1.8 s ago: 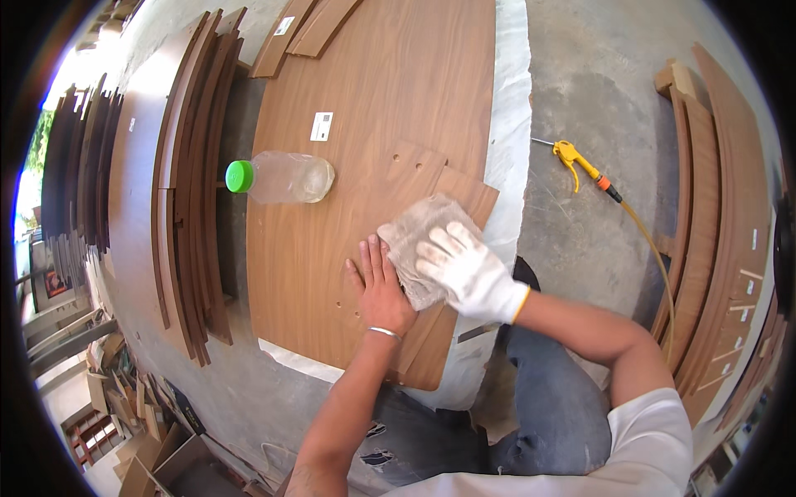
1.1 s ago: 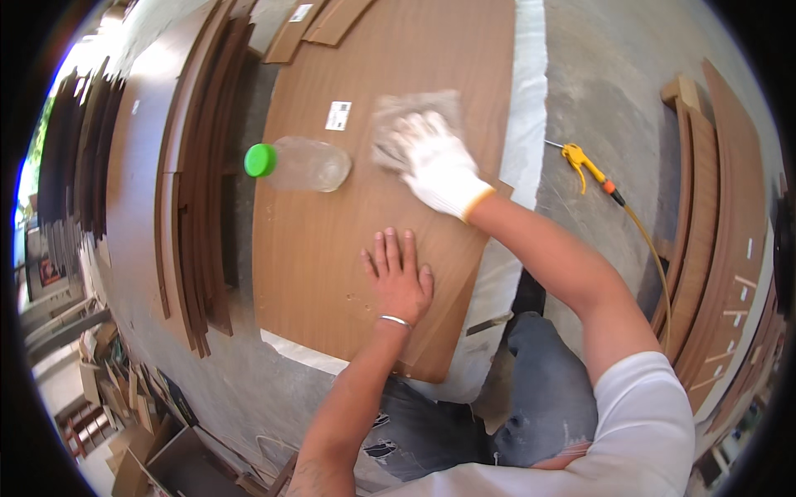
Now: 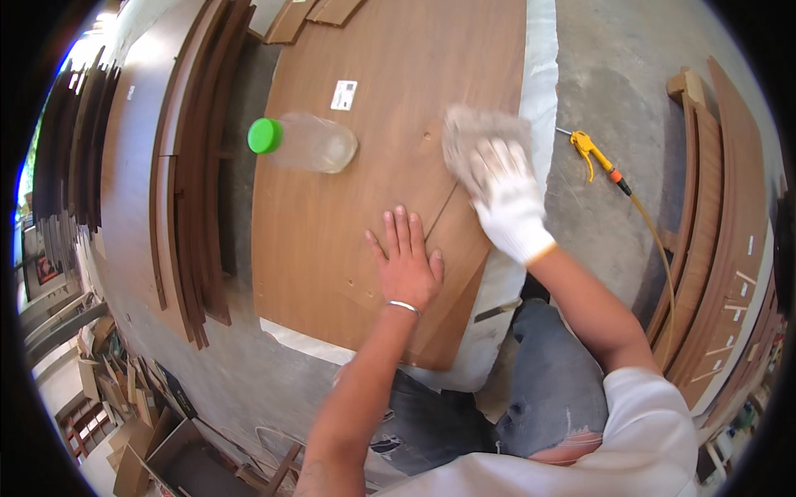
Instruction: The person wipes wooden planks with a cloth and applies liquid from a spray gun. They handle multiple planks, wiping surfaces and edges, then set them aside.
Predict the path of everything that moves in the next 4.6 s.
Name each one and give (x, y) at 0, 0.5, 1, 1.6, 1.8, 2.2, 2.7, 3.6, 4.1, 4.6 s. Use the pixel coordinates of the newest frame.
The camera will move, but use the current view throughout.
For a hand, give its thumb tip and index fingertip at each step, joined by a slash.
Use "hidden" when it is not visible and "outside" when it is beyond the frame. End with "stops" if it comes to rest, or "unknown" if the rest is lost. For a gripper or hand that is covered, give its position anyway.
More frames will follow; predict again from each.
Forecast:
beige cloth rag: (485, 147) (518, 166) (487, 136) (414, 130) (433, 161) (507, 157) (485, 142) (438, 233) (370, 246) (405, 206)
left hand: (437, 254)/(413, 215) (435, 253)/(411, 215) (440, 252)/(417, 214) (438, 253)/(411, 216) (435, 253)/(411, 217) (433, 252)/(410, 215) (433, 252)/(412, 216) (421, 286)/(382, 262) (425, 293)/(393, 266) (425, 287)/(394, 264)
right hand: (484, 198)/(482, 157) (504, 210)/(509, 169) (479, 187)/(479, 139) (411, 175)/(405, 143) (438, 200)/(425, 166) (496, 206)/(495, 163) (473, 188)/(473, 146) (454, 245)/(438, 224) (390, 269)/(364, 249) (430, 242)/(401, 216)

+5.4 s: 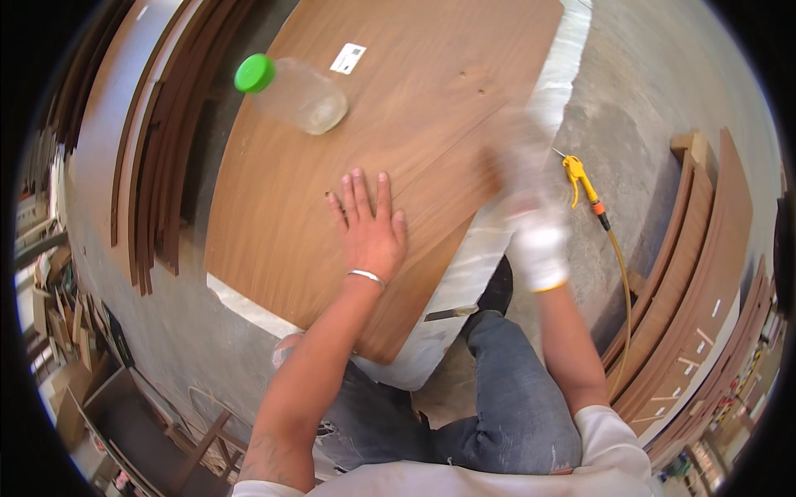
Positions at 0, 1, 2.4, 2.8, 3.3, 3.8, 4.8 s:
beige cloth rag: (520, 155) (446, 222) (587, 112) (524, 133) (477, 144) (450, 154) (526, 109)
clear plastic bottle with green cap: (295, 94) (295, 94) (295, 94) (295, 94) (358, 111) (323, 160) (240, 150)
left hand: (397, 213)/(381, 176) (391, 215)/(390, 180) (389, 219)/(383, 179) (311, 135)/(258, 125) (351, 117)/(373, 96) (319, 170)/(337, 152) (378, 225)/(348, 195)
right hand: (526, 206)/(528, 175) (455, 263)/(442, 231) (633, 137)/(609, 111) (557, 149)/(539, 127) (528, 145)/(491, 126) (504, 148)/(458, 131) (582, 118)/(545, 98)

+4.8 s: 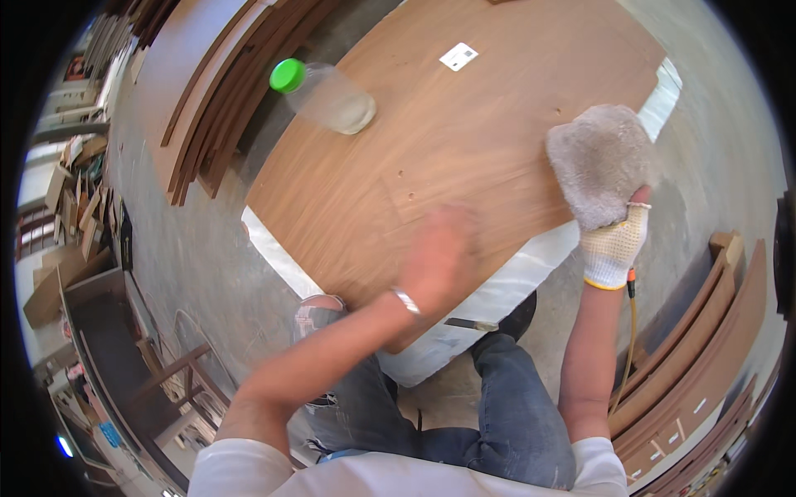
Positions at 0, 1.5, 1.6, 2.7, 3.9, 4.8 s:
beige cloth rag: (602, 162) (393, 212) (398, 220) (409, 181) (436, 153) (394, 260)
left hand: (434, 219)/(417, 180) (555, 204)/(553, 162) (553, 203)/(551, 161) (556, 204)/(555, 164) (512, 201)/(550, 182) (509, 205)/(548, 179)
right hand: (648, 187)/(621, 158) (434, 234)/(401, 216) (436, 240)/(403, 221) (441, 223)/(412, 203) (444, 247)/(436, 217) (394, 285)/(384, 262)

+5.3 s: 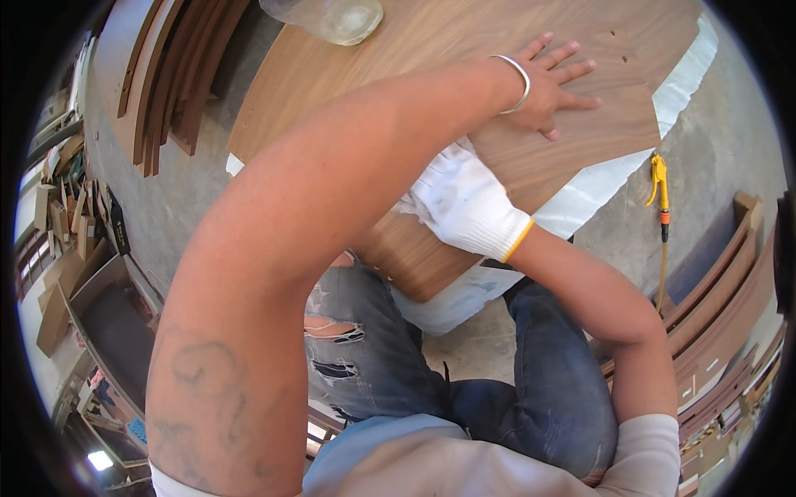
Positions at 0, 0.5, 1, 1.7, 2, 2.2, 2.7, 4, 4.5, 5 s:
beige cloth rag: (420, 180) (415, 177) (428, 195) (408, 191) (411, 211) (407, 200) (413, 202) (411, 188) (499, 169) (426, 180)
right hand: (420, 207)/(404, 182) (409, 201)/(399, 168) (429, 232)/(413, 201) (404, 216)/(400, 188) (420, 240)/(408, 211) (411, 233)/(399, 201) (415, 239)/(402, 210) (414, 220)/(399, 189) (502, 211)/(490, 176) (430, 202)/(412, 165)

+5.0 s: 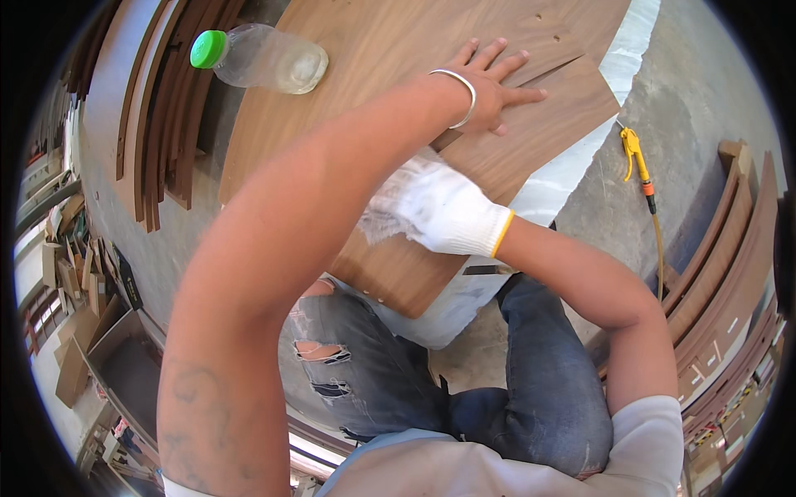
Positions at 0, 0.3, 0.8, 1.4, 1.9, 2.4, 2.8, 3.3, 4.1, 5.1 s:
beige cloth rag: (396, 201) (413, 167) (402, 175) (569, 46) (488, 168) (498, 169) (615, 88) (564, 122) outside outside
short wooden plank with drilled holes: (466, 93) (466, 93) (466, 93) (466, 93) (466, 93) (466, 93) (466, 93) (466, 93) (466, 93) (536, 96)
short wooden plank with groove and label: (510, 143) (510, 143) (510, 143) (510, 143) (510, 143) (510, 143) (510, 143) (510, 143) (510, 143) (534, 138)
left hand: (499, 124)/(542, 95) (517, 120)/(540, 96) (396, 67)/(401, 47) (424, 178)/(403, 126) (412, 170)/(406, 127) (408, 170)/(407, 129) (411, 173)/(414, 132) (462, 218)/(484, 188) (472, 218)/(489, 189) (467, 179)/(451, 114)
right hand: (402, 220)/(381, 190) (406, 199)/(392, 161) (407, 220)/(390, 192) (557, 79)/(565, 46) (509, 212)/(491, 179) (520, 211)/(504, 185) (612, 111)/(617, 100) (567, 170)/(588, 130) outside (559, 184)/(575, 144)

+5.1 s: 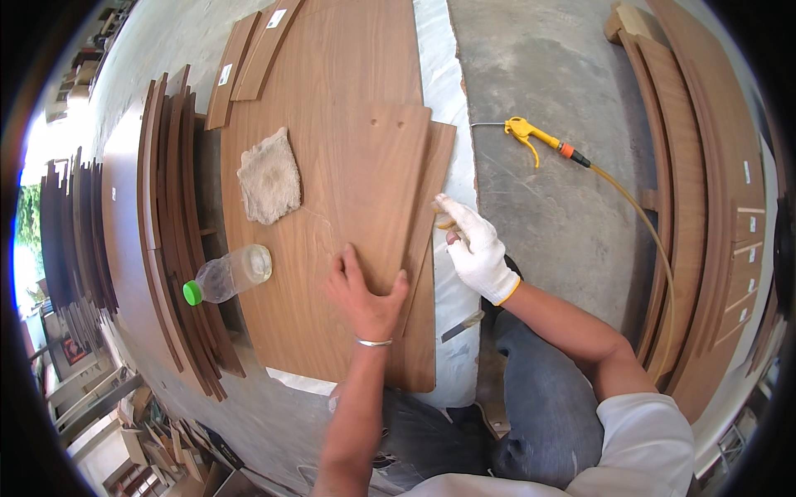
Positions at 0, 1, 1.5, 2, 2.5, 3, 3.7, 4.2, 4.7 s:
short wooden plank with drilled holes: (377, 199) (456, 225) (544, 192) (704, 154) (724, 190) (736, 184) (731, 181) (732, 175) (746, 174)
short wooden plank with groove and label: (429, 205) (490, 233) (560, 202) (711, 164) (725, 185) (734, 176) (708, 117) stops
left hand: (398, 275)/(350, 245) (443, 279)/(465, 266) (512, 256)/(508, 242) (420, 232)/(410, 193) (416, 232)/(409, 192) stops
right hand: (460, 233)/(442, 196) (500, 237)/(482, 225) (548, 237)/(553, 211) (715, 171)/(715, 168) (734, 184)/(730, 183) (723, 181)/(714, 179) (691, 138)/(682, 128) (720, 192)/(709, 174) (698, 123)/(686, 121)

